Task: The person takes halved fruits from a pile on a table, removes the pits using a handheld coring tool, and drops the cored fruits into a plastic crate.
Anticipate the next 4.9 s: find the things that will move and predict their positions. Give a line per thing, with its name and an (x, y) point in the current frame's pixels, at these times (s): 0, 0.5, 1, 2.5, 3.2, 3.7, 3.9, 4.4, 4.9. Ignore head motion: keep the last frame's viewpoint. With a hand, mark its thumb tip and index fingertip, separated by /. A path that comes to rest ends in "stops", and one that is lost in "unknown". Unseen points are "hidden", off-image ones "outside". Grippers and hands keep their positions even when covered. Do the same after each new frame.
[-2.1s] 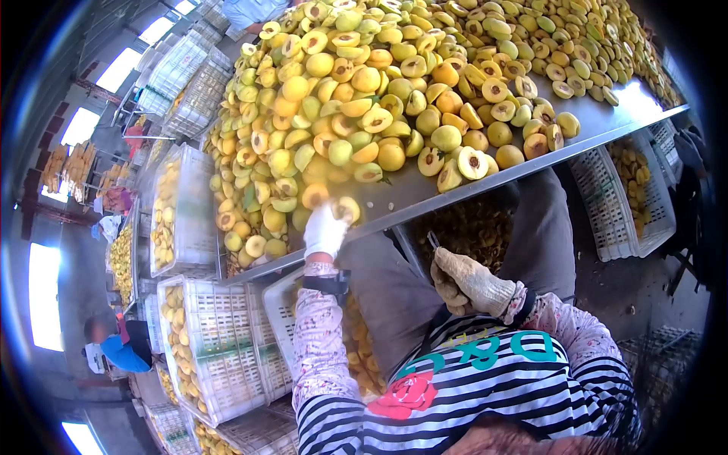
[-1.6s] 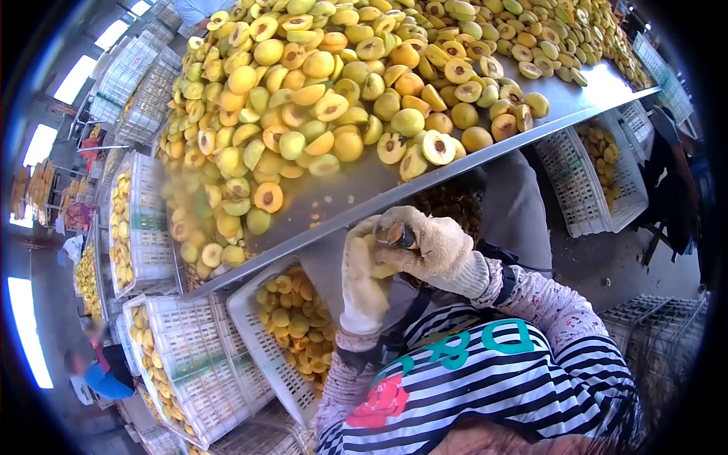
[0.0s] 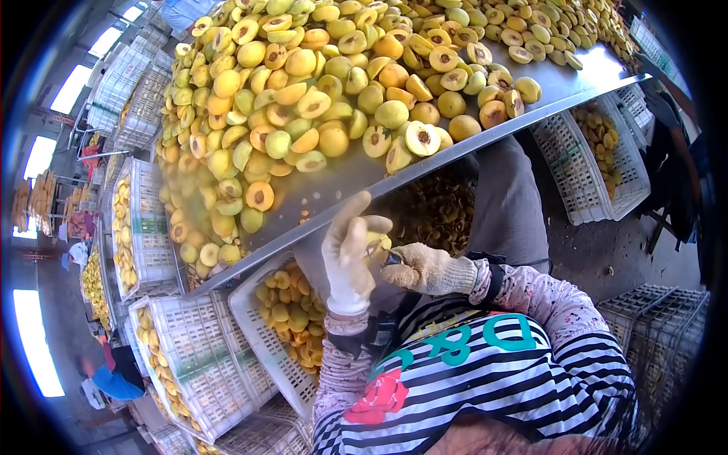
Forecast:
metal coring tool with dark handle: (392, 258) (391, 274) (393, 280) (385, 256) (391, 256) (391, 266) (389, 278) (429, 242) (397, 212)
pale yellow peach half: (377, 242) (374, 258) (386, 262) hidden hidden hidden hidden hidden hidden
orange peach half: (259, 196) (259, 196) (259, 196) (360, 242) (369, 239) (381, 249) (385, 252) (385, 229) hidden
left hand: (353, 222)/(361, 199) (347, 245)/(359, 216) (350, 240)/(369, 207) (335, 231)/(352, 216) (340, 227)/(370, 218) (352, 232)/(390, 236) (357, 232)/(397, 243) (355, 199)/(392, 202) (229, 212)/(224, 207)
right hand: (382, 271)/(388, 279) (394, 267)/(411, 300) (405, 262)/(420, 303) (374, 268)/(386, 287) (375, 275)/(375, 273) (380, 278)/(400, 299) (394, 268)/(408, 301) (443, 225)/(449, 266) (403, 219)/(407, 248)

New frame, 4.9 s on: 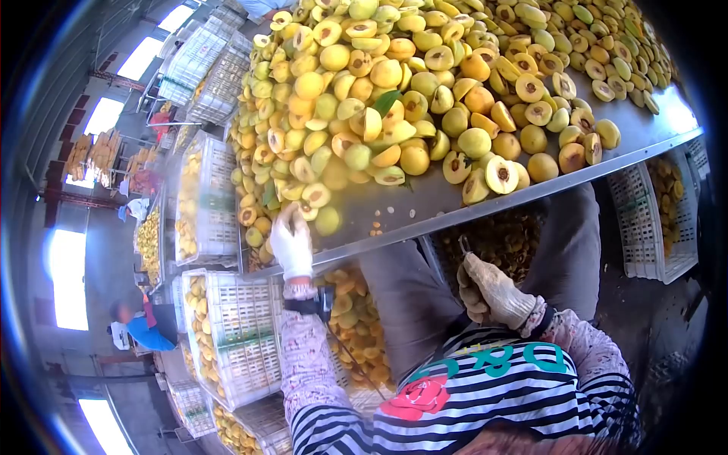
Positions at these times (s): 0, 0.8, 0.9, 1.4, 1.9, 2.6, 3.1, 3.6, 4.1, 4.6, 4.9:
metal coring tool with dark handle: (465, 247) (451, 276) (453, 280) (449, 299) (454, 294) (456, 299) (464, 291) (441, 283) (440, 281) (448, 290) (453, 284)
pale yellow-green peach half: (306, 210) (406, 283) (410, 290) (417, 293) (436, 299) (444, 294) (434, 276) hidden hidden hidden hidden
green peach half: (326, 221) (326, 221) (326, 221) (326, 221) (326, 221) (326, 221) (326, 221) (326, 221) (330, 238) (375, 253) (436, 276)
left hand: (302, 213)/(297, 207) (394, 253)/(420, 243) (399, 257)/(429, 250) (400, 255)/(432, 259) (432, 262)/(449, 267) (455, 256)/(476, 250) (416, 238)/(437, 226) (415, 261)/(425, 247) (327, 242)/(313, 238) (361, 258)/(366, 222) (406, 257)/(424, 251)
right hand: (470, 255)/(467, 283) (438, 286)/(443, 288) (435, 297)/(439, 277) (436, 315)/(445, 299) (439, 310)/(440, 299) (448, 309)/(456, 319) (473, 282)/(475, 322) (434, 291)/(433, 270) (436, 299)/(443, 296) (441, 307)/(436, 297) (438, 299)/(443, 291)

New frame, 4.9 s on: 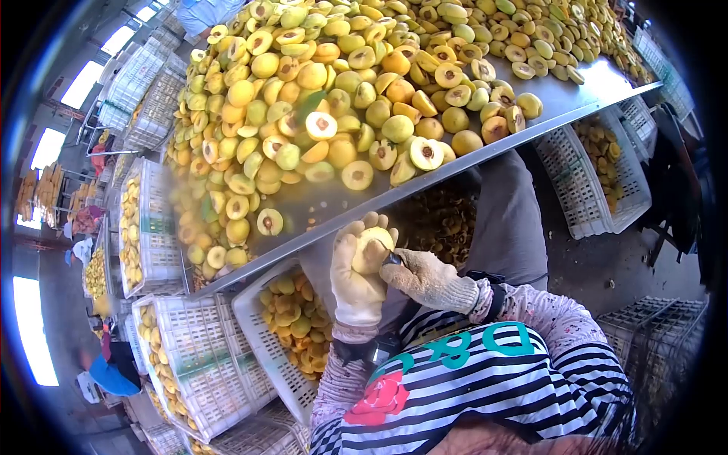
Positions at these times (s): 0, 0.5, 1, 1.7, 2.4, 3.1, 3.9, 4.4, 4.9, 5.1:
metal coring tool with dark handle: (395, 258) (394, 266) (391, 271) (398, 233) (367, 262) (377, 266) (383, 272) (394, 270) (383, 267) (396, 258)
green peach half: (374, 246) (382, 249) (387, 254) (286, 294) hidden hidden hidden hidden hidden hidden
yellow-green peach half with dark center: (270, 222) (270, 222) (270, 222) (270, 222) (321, 250) (343, 255) (355, 261) (374, 250) (366, 229) (364, 226)
left hand: (343, 235)/(359, 227) (361, 216)/(386, 228) (368, 221)/(393, 242) (281, 265)/(287, 266) (307, 239)/(331, 227) (323, 245)/(353, 228) (353, 246)/(358, 222) (363, 233)/(378, 217) (372, 227)/(393, 219) (355, 217)/(368, 205)
right hand: (381, 273)/(386, 269) (381, 281)/(383, 275) (385, 279)/(402, 302) (407, 230)/(407, 269) (359, 278)/(364, 282) (365, 282)/(371, 278) (374, 285)/(383, 289) (382, 279)/(397, 294) (388, 259)/(404, 290) (407, 243)/(418, 279)

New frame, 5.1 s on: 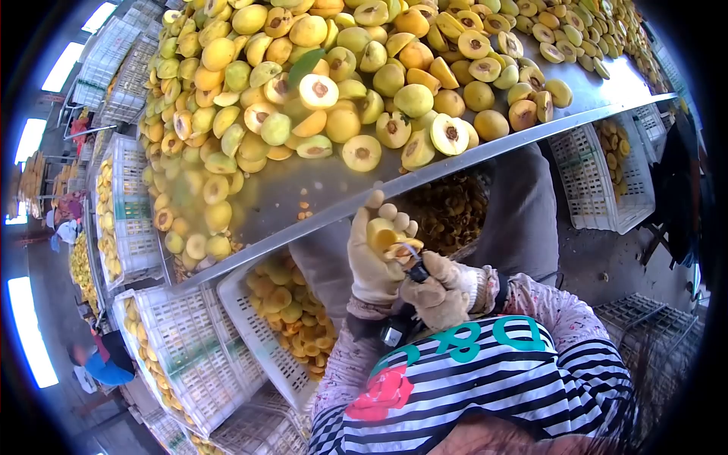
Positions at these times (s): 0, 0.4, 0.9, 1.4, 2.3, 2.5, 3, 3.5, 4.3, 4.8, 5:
metal coring tool with dark handle: (416, 268) (401, 279) (443, 237) (423, 248) (402, 267) (402, 277) (423, 257) (419, 249) (405, 262) (420, 269) (394, 284)
yellow-green peach half with dark center: (383, 237) (363, 259) hidden hidden hidden hidden hidden hidden hidden hidden hidden
yellow peach half: (362, 154) (362, 154) (362, 154) (382, 206) (393, 248) (398, 258) (350, 258) hidden hidden hidden hidden
small green peach half: hidden hidden hidden (293, 192) (293, 192) (293, 192) (293, 192) (294, 182) (386, 281) (359, 279) (369, 277)
left hand: (361, 209)/(378, 195) (329, 236)/(350, 214) (318, 240)/(310, 236) (388, 206)/(378, 183) (390, 226)/(404, 212) (399, 238)/(418, 223) (324, 232)/(342, 218) (307, 190)/(292, 169) (394, 294)/(389, 254) (328, 277)/(356, 239) (328, 265)/(365, 238)
right hand: (430, 251)/(441, 294) (393, 301)/(383, 278) (433, 260)/(435, 256) (429, 268)/(420, 272) (389, 288)/(392, 282) (398, 285)/(419, 310) (437, 242)/(444, 290) (414, 259)/(420, 279) (403, 291)/(402, 282) (417, 278)/(416, 265) (394, 303)/(395, 283)

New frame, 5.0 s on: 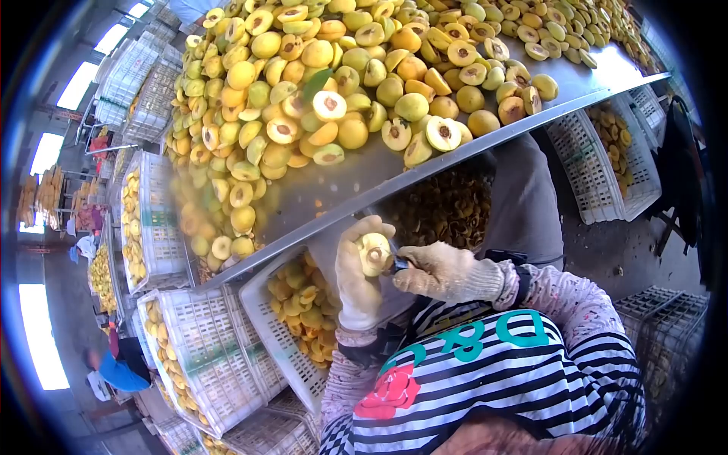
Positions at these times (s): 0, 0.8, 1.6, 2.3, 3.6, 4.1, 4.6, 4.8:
metal coring tool with dark handle: (399, 263) (407, 265) (407, 267) (406, 271) (419, 201) (409, 282) (406, 251) (409, 247)
small green peach half: (374, 253) (396, 246) (390, 251) hidden hidden hidden hidden hidden
greenish-yellow peach half: (328, 155) (328, 155) (328, 155) (328, 155) (377, 209) (369, 240) (389, 236) (395, 228)
left hand: (339, 242)/(371, 222) (384, 222)/(395, 194) (361, 235)/(361, 204) (370, 220)/(393, 188) (382, 211)/(375, 188) (355, 226)/(367, 207) (359, 213)/(386, 207) (373, 210)/(393, 200)
right hand: (398, 277)/(401, 265) (401, 285)/(397, 281) (397, 278)/(410, 304) (419, 251)/(434, 295) (406, 223)/(407, 200) (408, 300)/(402, 287) (397, 269)/(401, 267) (400, 267)/(400, 263)

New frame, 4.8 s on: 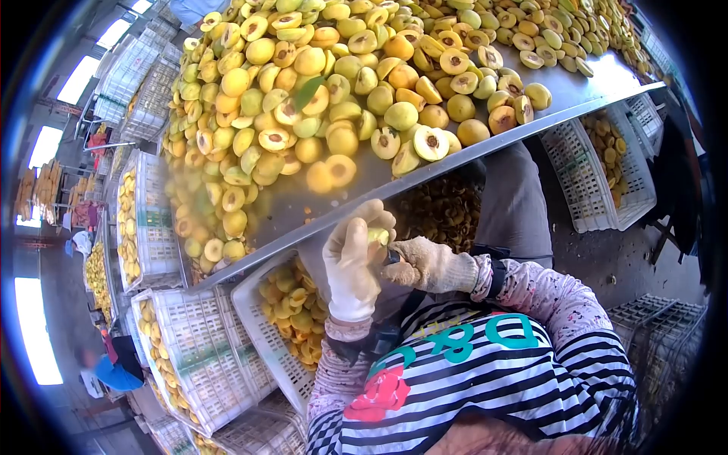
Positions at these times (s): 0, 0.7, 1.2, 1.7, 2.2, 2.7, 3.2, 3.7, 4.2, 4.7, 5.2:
metal coring tool with dark handle: (392, 256) (380, 270) (401, 243) (392, 284) (412, 241) (379, 251) (377, 263) (381, 260) (384, 258) (387, 248) (396, 256)
golden yellow peach half: (320, 177) (320, 177) (320, 177) (320, 177) (320, 174) (353, 241) (355, 247) (360, 246) (367, 241) (366, 236) (393, 237)
left hand: (355, 220)/(376, 210) (360, 218)/(385, 212) (354, 216)/(365, 203) (342, 217)/(363, 204) (321, 189)/(315, 161) (326, 221)/(341, 208) (331, 234)/(355, 222) (343, 225)/(364, 227) (341, 222)/(369, 218) (343, 228)/(362, 208) (388, 218)/(403, 222)
right hand: (383, 275)/(385, 271) (381, 269)/(399, 296) (404, 250)/(419, 278) (391, 292)/(399, 299) (413, 256)/(404, 257) (370, 270)/(374, 278) (365, 276)/(373, 268) (372, 280)/(382, 275) (374, 273)/(383, 271) (378, 269)/(394, 284) (392, 266)/(410, 283)

